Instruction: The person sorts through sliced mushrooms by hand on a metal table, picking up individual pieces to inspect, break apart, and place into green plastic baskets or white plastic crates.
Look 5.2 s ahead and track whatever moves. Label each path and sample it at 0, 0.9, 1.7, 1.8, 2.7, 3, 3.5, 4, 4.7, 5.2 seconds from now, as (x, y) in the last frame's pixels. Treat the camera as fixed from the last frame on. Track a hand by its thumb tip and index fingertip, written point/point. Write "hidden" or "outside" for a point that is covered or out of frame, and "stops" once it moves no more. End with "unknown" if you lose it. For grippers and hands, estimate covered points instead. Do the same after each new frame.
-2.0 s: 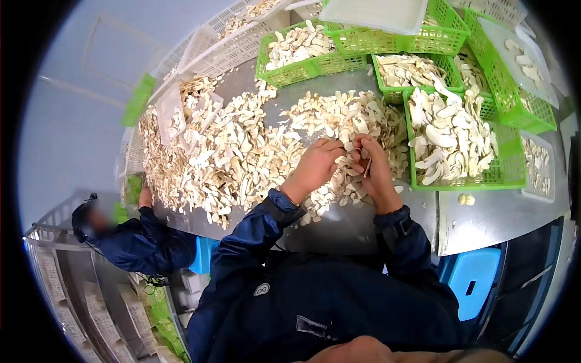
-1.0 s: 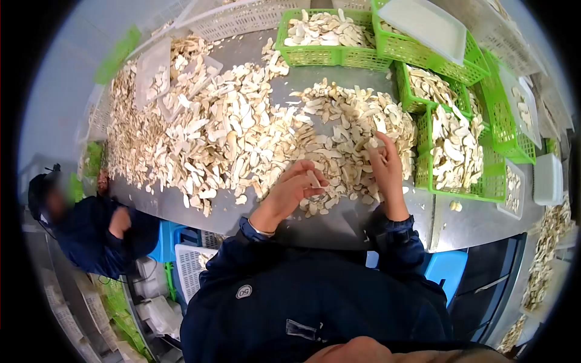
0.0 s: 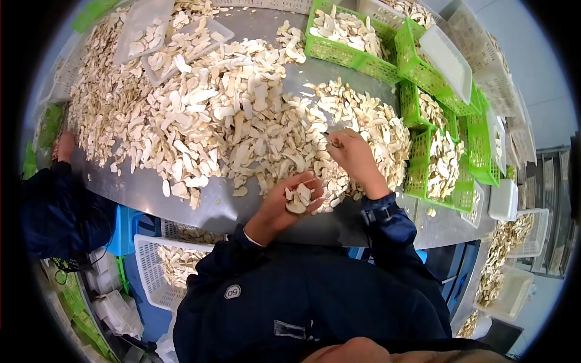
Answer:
handful of mushroom slices: (298, 199) (294, 190) (291, 180) (293, 182) (290, 182) (294, 181) (294, 187) (298, 190) (302, 192) (311, 193)
broad white mushroom slice: hidden hidden hidden hidden (327, 123) (328, 127) (385, 112) (465, 134) hidden hidden
left hand: (300, 175)/(311, 177) (289, 169)/(301, 165) (294, 159)/(301, 151) (294, 161)/(301, 155) (291, 162)/(296, 159) (293, 163)/(300, 157) (293, 165)/(301, 161) (298, 168)/(306, 166) (302, 170)/(311, 170) (311, 171)/(319, 171)
right hand: (331, 148)/(333, 145) (324, 137)/(324, 138) (301, 164)/(302, 157) (305, 165)/(308, 159) (333, 125)/(330, 112) (333, 131)/(330, 119) (391, 111)/(387, 120) (471, 134)/(466, 130) (457, 137)/(461, 134) (449, 140)/(455, 133)

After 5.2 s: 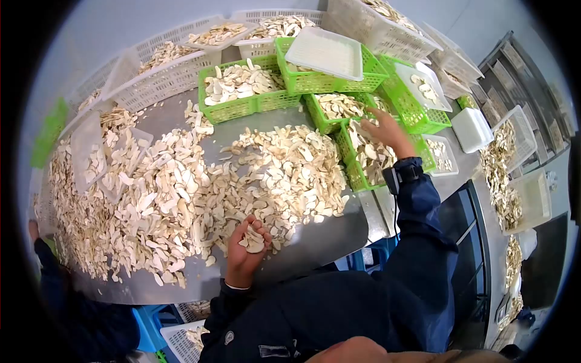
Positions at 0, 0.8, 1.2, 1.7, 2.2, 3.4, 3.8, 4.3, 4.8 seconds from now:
handful of mushroom slices: (252, 240) (247, 244) (248, 248) (241, 244) (238, 243) (247, 275) (239, 271) (236, 273) (244, 273)
small mushroom slice: hidden hidden hidden hidden hidden hidden hidden (246, 249) (257, 254)
left hand: (244, 222)/(250, 220) (240, 228)/(247, 223) (240, 231)/(247, 228) (232, 230)/(238, 220) (228, 232)/(234, 219) (235, 264)/(239, 257) (228, 256)/(234, 253) (225, 255)/(232, 251) (235, 257)/(242, 253)
right hand: (363, 123)/(369, 111) (382, 139)/(390, 124) (269, 163)/(265, 157) (254, 192)/(257, 193) (258, 162)/(261, 159) (260, 223)/(260, 213) (234, 225)/(229, 213) (242, 252)/(241, 249) (254, 259)/(248, 255)

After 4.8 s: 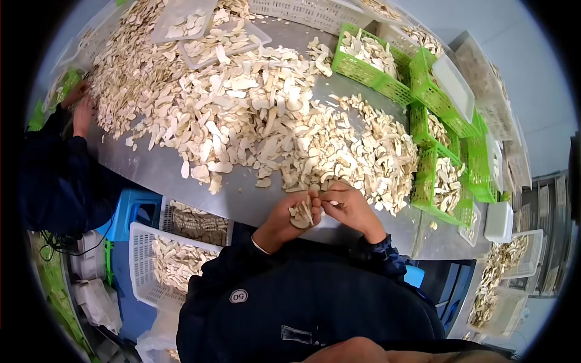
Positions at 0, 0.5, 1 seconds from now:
handful of mushroom slices: (301, 214) (306, 211) (321, 203)
left hand: (303, 193)/(314, 194) (309, 193)/(319, 191) (320, 187)/(330, 183)
right hand: (325, 206)/(320, 198) (338, 195)/(335, 191) (348, 158)/(351, 153)

